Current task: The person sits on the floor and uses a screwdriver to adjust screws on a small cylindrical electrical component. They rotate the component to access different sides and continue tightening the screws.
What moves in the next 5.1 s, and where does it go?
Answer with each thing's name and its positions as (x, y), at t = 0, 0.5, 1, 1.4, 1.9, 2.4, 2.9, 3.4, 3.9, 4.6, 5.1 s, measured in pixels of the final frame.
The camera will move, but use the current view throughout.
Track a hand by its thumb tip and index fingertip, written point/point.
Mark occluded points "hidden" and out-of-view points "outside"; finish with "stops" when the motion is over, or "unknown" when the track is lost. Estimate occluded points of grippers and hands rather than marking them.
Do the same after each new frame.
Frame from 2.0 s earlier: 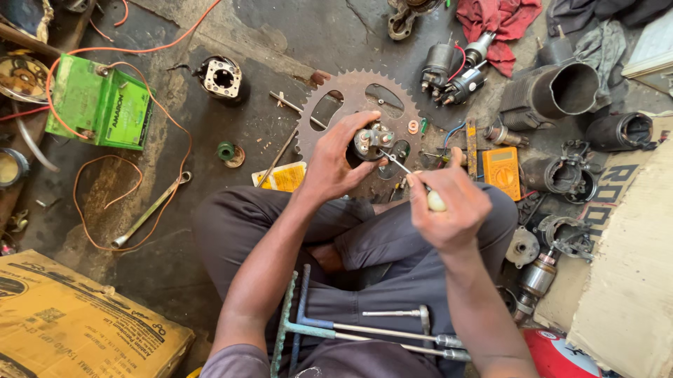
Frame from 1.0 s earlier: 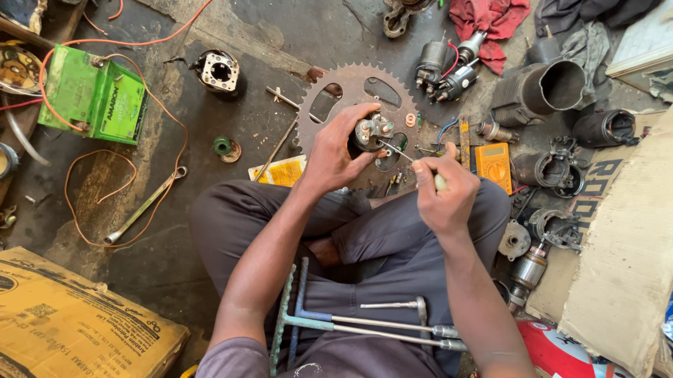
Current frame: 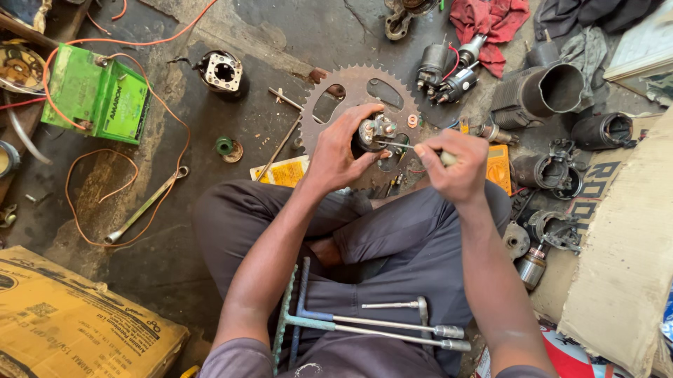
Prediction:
cylindrical starter solenoid: (374, 133) (381, 132) (394, 131) (385, 130) stops
screwdriver with cream T-handle: (429, 153) (448, 167) (443, 172) (441, 169) (428, 167) (434, 140) (423, 163) (425, 163) (419, 165) (430, 161) (419, 171)
left hand: (386, 155)/(379, 105) (390, 143)/(390, 108) (389, 143)/(403, 119) (375, 142)/(403, 101) (395, 152)/(400, 106) (400, 153)/(398, 112) (397, 148)/(396, 111) stops
right hand: (420, 147)/(425, 148) (442, 157)/(445, 162) (434, 162)/(438, 165) (435, 158)/(438, 161) (417, 154)/(423, 158) (420, 135)/(427, 137) (414, 156)/(420, 160) (414, 158)/(415, 167) (415, 160)/(421, 162) (420, 157)/(421, 162) (414, 165)/(419, 167)

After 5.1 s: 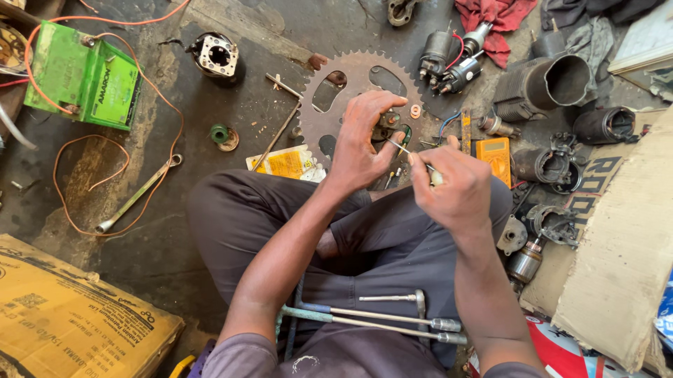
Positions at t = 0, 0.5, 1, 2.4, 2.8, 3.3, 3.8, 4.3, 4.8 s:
screwdriver with cream T-handle: (421, 164) (430, 159) (426, 164) (442, 152) (439, 163) (424, 165) (404, 173) (413, 175) (407, 178)
left hand: (400, 137)/(401, 101) (398, 136)/(398, 101) (400, 134)/(399, 102) (392, 133)/(403, 104) (381, 131)/(403, 101) (379, 143)/(404, 97) (381, 141)/(401, 98) (395, 141)/(405, 101) (390, 141)/(405, 102)
right hand: (416, 158)/(421, 160) (420, 154)/(420, 163) (420, 155)/(422, 163) (447, 145)/(441, 154) (432, 154)/(432, 162) (417, 153)/(421, 162) (399, 163)/(401, 165) (409, 169)/(415, 160) (400, 174)/(401, 153)

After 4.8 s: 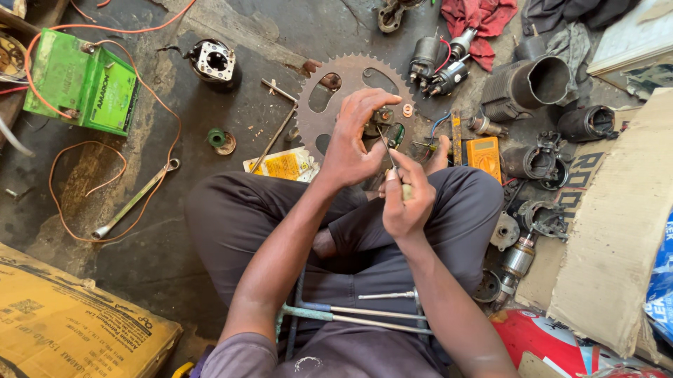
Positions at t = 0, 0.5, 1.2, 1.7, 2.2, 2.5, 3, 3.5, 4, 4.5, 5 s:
screwdriver with cream T-handle: (399, 174) (408, 172) (406, 168) (402, 173) (397, 173) (409, 165) (410, 166) (400, 171) (446, 168) (444, 163) (439, 133)
left hand: (381, 138)/(394, 100) (380, 142)/(394, 101) (387, 138)/(394, 101) (387, 143)/(393, 104) (387, 141)/(394, 103) (380, 139)/(394, 102) (390, 139)/(394, 100) (381, 141)/(392, 98) (379, 135)/(394, 92) (367, 129)/(383, 76) (397, 140)/(370, 75)
right hand: (392, 171)/(392, 151) (406, 172)/(402, 157) (400, 168)/(396, 155) (400, 172)/(395, 159) (395, 172)/(391, 158) (404, 163)/(397, 153) (408, 162)/(400, 151) (397, 171)/(395, 156) (439, 168)/(445, 150) (438, 160)/(443, 144) (429, 155)/(435, 132)

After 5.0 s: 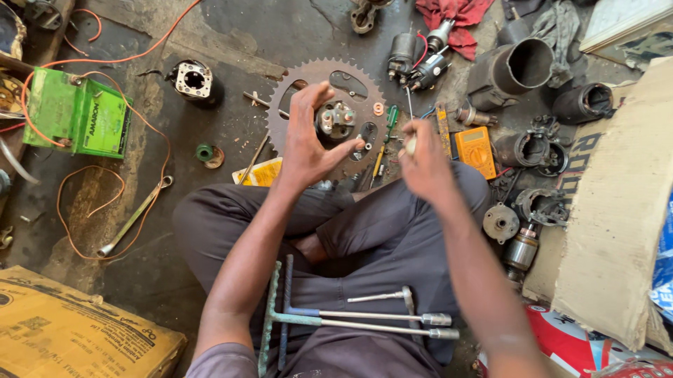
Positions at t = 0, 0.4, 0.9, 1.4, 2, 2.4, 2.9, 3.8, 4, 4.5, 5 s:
cylindrical starter solenoid: (335, 120) (334, 124) (335, 126) (337, 127) (337, 125) (337, 125) (337, 125) (418, 78) (410, 105) (372, 129) (370, 150)
screwdriver with cream T-handle: (411, 131) (410, 111) (401, 118) (399, 119) (398, 127) (397, 132) (396, 140) (389, 158) stops
left hand: (361, 143)/(322, 83) (356, 136)/(321, 94) (354, 140)/(329, 97) (355, 143)/(330, 94) (310, 150)/(287, 86) (240, 190)/(201, 163) (200, 230)/(172, 222) (219, 243)/(206, 237) (220, 241)/(207, 236) (223, 242)/(209, 236) (353, 212)/(349, 202)
right hand: (402, 153)/(406, 131) (404, 148)/(403, 142) (403, 144)/(402, 142) (402, 140)/(398, 133) (401, 126)/(406, 119) (401, 124)/(405, 119) (402, 114)/(401, 103) (455, 73)/(395, 67) (452, 93)/(379, 103) (403, 103)/(345, 127) (393, 144)/(361, 143)

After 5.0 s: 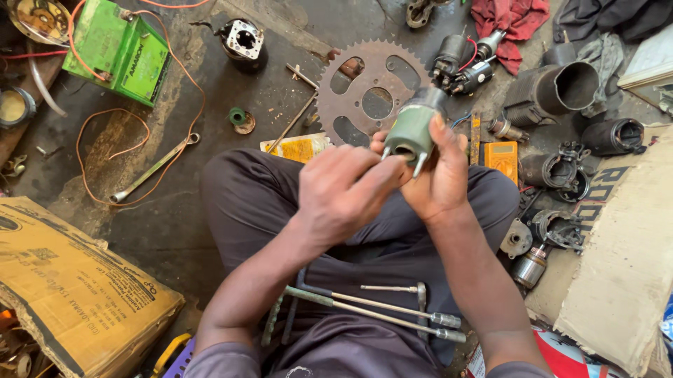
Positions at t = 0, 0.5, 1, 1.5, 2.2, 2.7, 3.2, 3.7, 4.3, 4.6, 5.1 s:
cylindrical starter solenoid: (415, 126) (444, 114) (409, 97) (402, 109) (399, 80) (396, 107) (388, 133) (386, 119) (382, 96) (382, 100) (395, 98)
left hand: (397, 175)/(399, 161) (345, 156)/(338, 146) (307, 145)/(300, 138) (373, 118)/(372, 90) (400, 83)/(396, 55) (396, 117)/(404, 78) (385, 151)/(399, 102) (395, 134)/(395, 86) (404, 120)/(386, 51) (386, 127)/(404, 79) (382, 124)/(418, 89)
right hand: (444, 119)/(408, 117) (428, 125)/(449, 91) (377, 109)/(425, 76) (371, 117)/(422, 88) (420, 96)/(418, 65) (410, 113)/(410, 85) (409, 132)/(409, 96) (408, 125)/(413, 95) (436, 99)/(438, 84) (441, 95)/(441, 80) (445, 94)/(447, 79)

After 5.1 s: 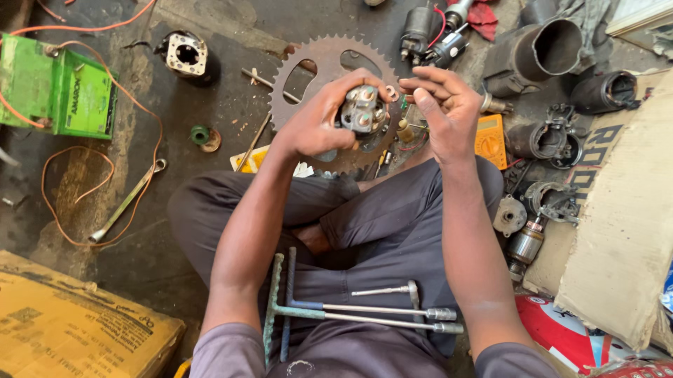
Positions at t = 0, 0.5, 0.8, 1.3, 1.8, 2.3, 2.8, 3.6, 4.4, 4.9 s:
cylindrical starter solenoid: (362, 110) (359, 129) (364, 128) (363, 129) (362, 136) (361, 139) (365, 146) (365, 145) (364, 140) (365, 136)
screwdriver with cream T-handle: (410, 129) (410, 129) (410, 129) (419, 120) (429, 110) (514, 38) (467, 102) (446, 108) (462, 88) (465, 86)
left hand: (350, 144)/(384, 98) (349, 156)/(378, 120) (347, 156)/(382, 109) (379, 165)/(382, 97) (377, 159)/(380, 115) (374, 159)/(379, 115) (374, 168)/(383, 122) (373, 168)/(382, 122) (374, 163)/(382, 118) (378, 158)/(393, 110)
right hand: (419, 92)/(420, 71) (430, 82)/(430, 65) (446, 80)/(447, 68) (412, 110)/(412, 108) (438, 85)/(442, 71) (484, 63)/(482, 41) (426, 119)/(421, 117) (401, 125)/(399, 124) (428, 104)/(422, 102) (432, 99)/(424, 97)

